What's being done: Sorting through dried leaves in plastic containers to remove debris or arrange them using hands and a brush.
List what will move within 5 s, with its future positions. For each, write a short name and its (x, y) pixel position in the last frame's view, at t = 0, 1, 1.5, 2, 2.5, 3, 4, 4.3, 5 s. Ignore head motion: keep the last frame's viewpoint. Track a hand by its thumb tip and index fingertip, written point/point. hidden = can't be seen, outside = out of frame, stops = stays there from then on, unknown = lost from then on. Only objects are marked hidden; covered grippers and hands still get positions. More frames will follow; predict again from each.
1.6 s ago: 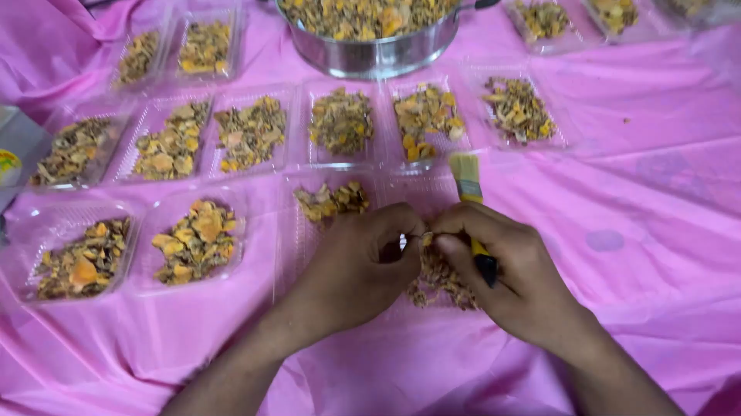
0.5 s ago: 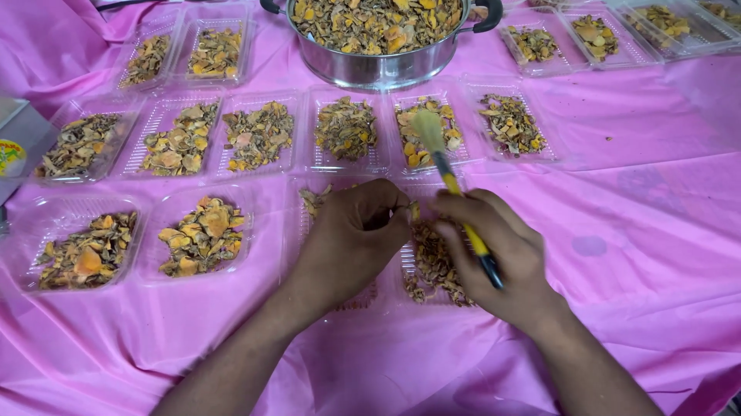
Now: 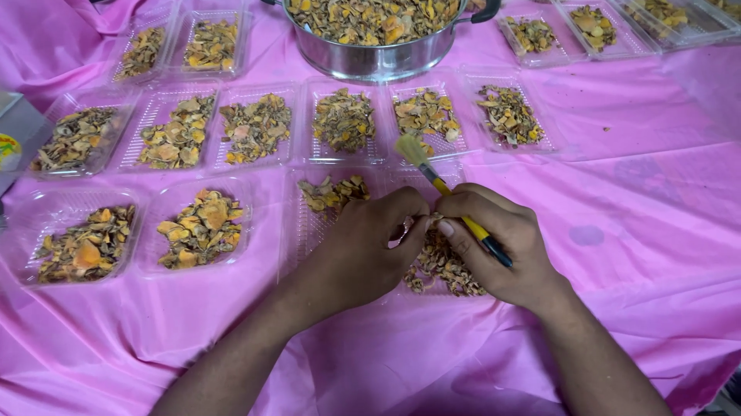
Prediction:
yellow-handled paintbrush: (452, 200) (480, 264) (478, 179) (455, 192) (466, 204) (484, 195) (518, 205) (542, 243) (490, 280)
small dried yellowish slice: (434, 220) (404, 193) hidden hidden hidden hidden hidden hidden hidden
curled dried tan slice: hidden hidden hidden (418, 226) (420, 227) (422, 215) (424, 218) (422, 213) (412, 205)
left hand: (424, 223)/(419, 231) (390, 210)/(387, 216) (345, 196)/(345, 205) (394, 219)/(398, 228) (413, 225)/(414, 234) (412, 219)/(411, 235) (414, 232)/(413, 235) (412, 228)/(400, 234) (404, 222)/(402, 220)
right hand: (441, 224)/(436, 218) (478, 267)/(465, 250) (458, 222)/(432, 210) (429, 236)/(425, 225) (430, 225)/(419, 224) (436, 220)/(437, 196) (487, 212)/(487, 223) (588, 258)/(552, 229) (531, 318)/(501, 269)

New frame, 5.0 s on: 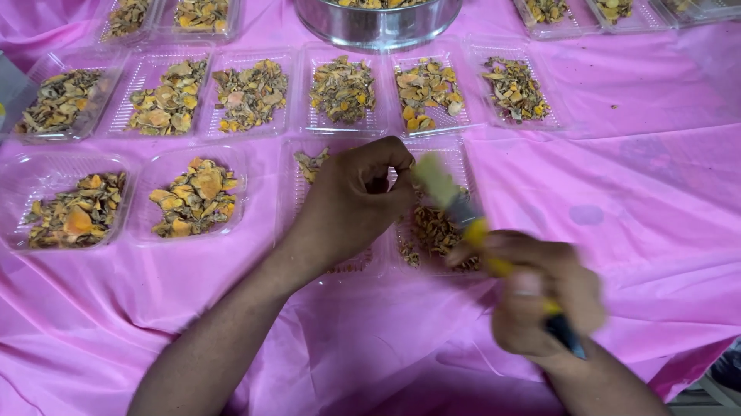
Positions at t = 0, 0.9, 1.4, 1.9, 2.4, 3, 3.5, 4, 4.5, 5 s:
yellow-handled paintbrush: (492, 251) (519, 204) (464, 173) (473, 182) (499, 249) (443, 157) (451, 162) (492, 175) (491, 199) (519, 186)
curled dried tan slice: (415, 176) (415, 176) (430, 191) (424, 184) (416, 185) hidden hidden hidden hidden hidden
left hand: (406, 193)/(404, 190) (404, 189)/(400, 193) (415, 197)/(410, 211) (408, 188)/(411, 204) (393, 189)/(371, 196) (373, 196)/(374, 199) (376, 197)/(376, 197) (415, 195)/(392, 222) (417, 197)/(392, 219) (409, 209)/(395, 211)
right hand: (533, 288)/(503, 241) (545, 231)/(524, 198) (440, 202)/(442, 182) (443, 193)/(439, 180) (495, 249)/(494, 225) (419, 207)/(397, 198) (419, 208)/(402, 195) (449, 184)/(448, 181) (438, 208)/(444, 200) (497, 204)/(473, 191)

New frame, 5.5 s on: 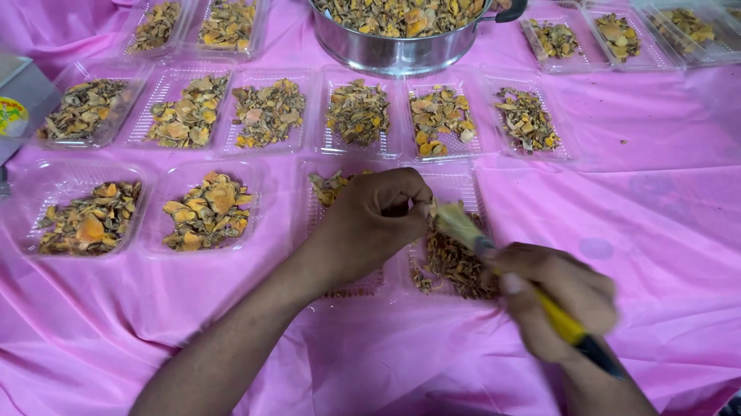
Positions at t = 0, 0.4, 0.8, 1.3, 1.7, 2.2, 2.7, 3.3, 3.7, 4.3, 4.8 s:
yellow-handled paintbrush: (523, 287) (533, 301) (504, 260) (499, 212) (491, 216) (494, 218) (492, 214) (491, 220) (488, 222) (500, 233) (524, 285)
curled dried tan slice: (433, 210) (433, 203) (429, 191) hidden hidden hidden hidden hidden hidden hidden hidden
small dried brown slice: hidden hidden hidden hidden hidden hidden (446, 225) (450, 224) (450, 238) (425, 206) (424, 202)
left hand: (419, 216)/(419, 223) (422, 210)/(428, 219) (419, 196)/(422, 208) (352, 210)/(368, 187) (356, 205)/(363, 195) (409, 237)/(417, 246) (428, 224)/(416, 240) (439, 233)/(442, 245) (437, 238)/(442, 252) (417, 217)/(405, 222) (417, 206)/(401, 215)
right hand: (508, 273)/(494, 259) (528, 296)/(512, 272) (493, 267)/(482, 249) (480, 252)/(456, 232) (466, 243)/(455, 240) (463, 240)/(458, 235) (454, 230)/(455, 229) (447, 235)/(451, 230) (451, 245)/(453, 241) (496, 245)/(474, 196) (535, 310)/(519, 259)

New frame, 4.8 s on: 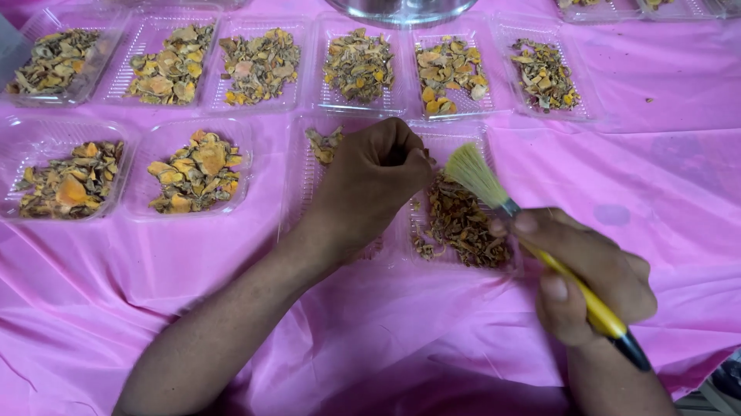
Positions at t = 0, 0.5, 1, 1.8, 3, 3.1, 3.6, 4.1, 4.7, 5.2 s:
yellow-handled paintbrush: (542, 250) (507, 223) (512, 185) (507, 196) (583, 269) (533, 255) (504, 174) (496, 163) (496, 167) (495, 178)
small dried brown slice: (431, 159) (431, 159) (463, 176) (462, 189) (456, 186) (446, 178) hidden hidden hidden hidden
left hand: (423, 164)/(404, 173) (422, 171)/(413, 175) (453, 189)/(448, 201) (449, 206)/(446, 210) (442, 201)/(435, 197) (437, 190)/(433, 187) (348, 174)/(361, 166) (377, 178)/(385, 184) (424, 179)/(410, 193) (437, 196)/(431, 205)
right hand: (554, 277)/(537, 222) (496, 218)/(477, 195) (467, 186)/(472, 178) (471, 201)/(475, 199) (564, 246)/(565, 229) (509, 242)/(512, 223) (494, 207)/(458, 180) (461, 185)/(447, 172) (460, 189)/(458, 188) (447, 191)/(450, 188)

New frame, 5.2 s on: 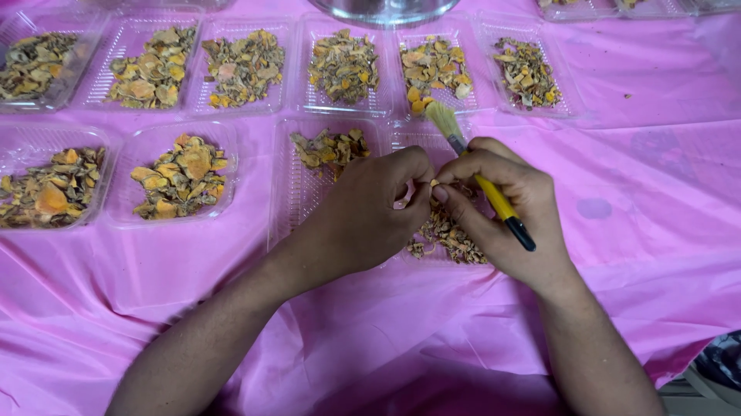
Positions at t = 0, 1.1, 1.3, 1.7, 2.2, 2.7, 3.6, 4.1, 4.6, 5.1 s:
yellow-handled paintbrush: (480, 176) (480, 198) (484, 203) (489, 207) (508, 255) (560, 198) (512, 196) (518, 193) (520, 185) (511, 186)
small dried tan slice: (434, 184) (435, 193) (442, 185) (444, 198) (419, 166) hidden hidden hidden hidden hidden
left hand: (425, 194)/(419, 204) (414, 214)/(419, 217) (428, 207)/(421, 223) (427, 213)/(422, 215) (412, 169)/(402, 181) (327, 180)/(344, 172) (352, 188)/(353, 186) (424, 200)/(404, 214) (427, 197)/(429, 211) (425, 201)/(428, 217)
right hand: (434, 189)/(437, 186) (446, 199)/(447, 184) (451, 206)/(453, 193) (446, 204)/(446, 198) (478, 243)/(474, 223) (521, 189)/(517, 162) (476, 228)/(471, 223) (470, 219)/(460, 208) (446, 208)/(460, 195) (445, 208)/(453, 196)

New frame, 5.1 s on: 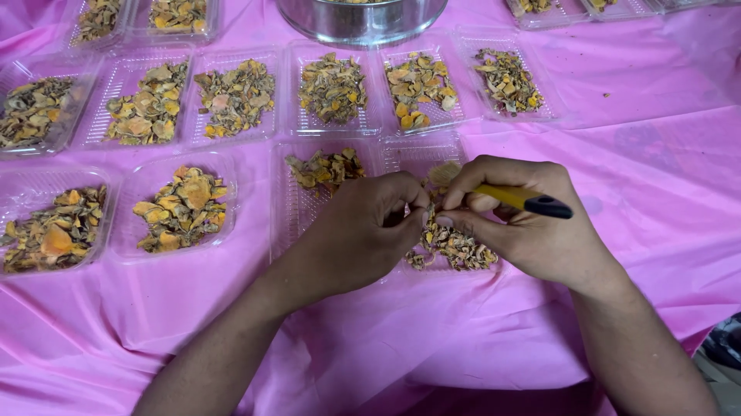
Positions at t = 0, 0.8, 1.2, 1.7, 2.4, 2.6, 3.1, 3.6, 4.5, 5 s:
yellow-handled paintbrush: (500, 194) (504, 260) (487, 263) (519, 244) (485, 244) (509, 209) (471, 179) (486, 189) (495, 186) (488, 191)
small dried brown slice: (434, 209) (410, 178) (408, 178) (409, 175) (405, 169) (410, 178) (424, 192) (441, 205) (440, 207) (432, 209)
left hand: (420, 214)/(424, 229) (402, 190)/(404, 200) (403, 195)/(391, 205) (396, 185)/(403, 192) (396, 183)/(397, 193) (400, 190)/(398, 198) (411, 199)/(404, 213) (425, 205)/(426, 217) (428, 215)/(432, 225) (421, 224)/(418, 233)
right hand: (439, 219)/(446, 207) (496, 267)/(503, 227) (470, 286)/(453, 236) (515, 245)/(511, 208) (471, 248)/(451, 216) (495, 220)/(469, 196) (431, 203)/(436, 187) (454, 205)/(451, 202) (449, 214)/(444, 203) (433, 220)/(438, 203)

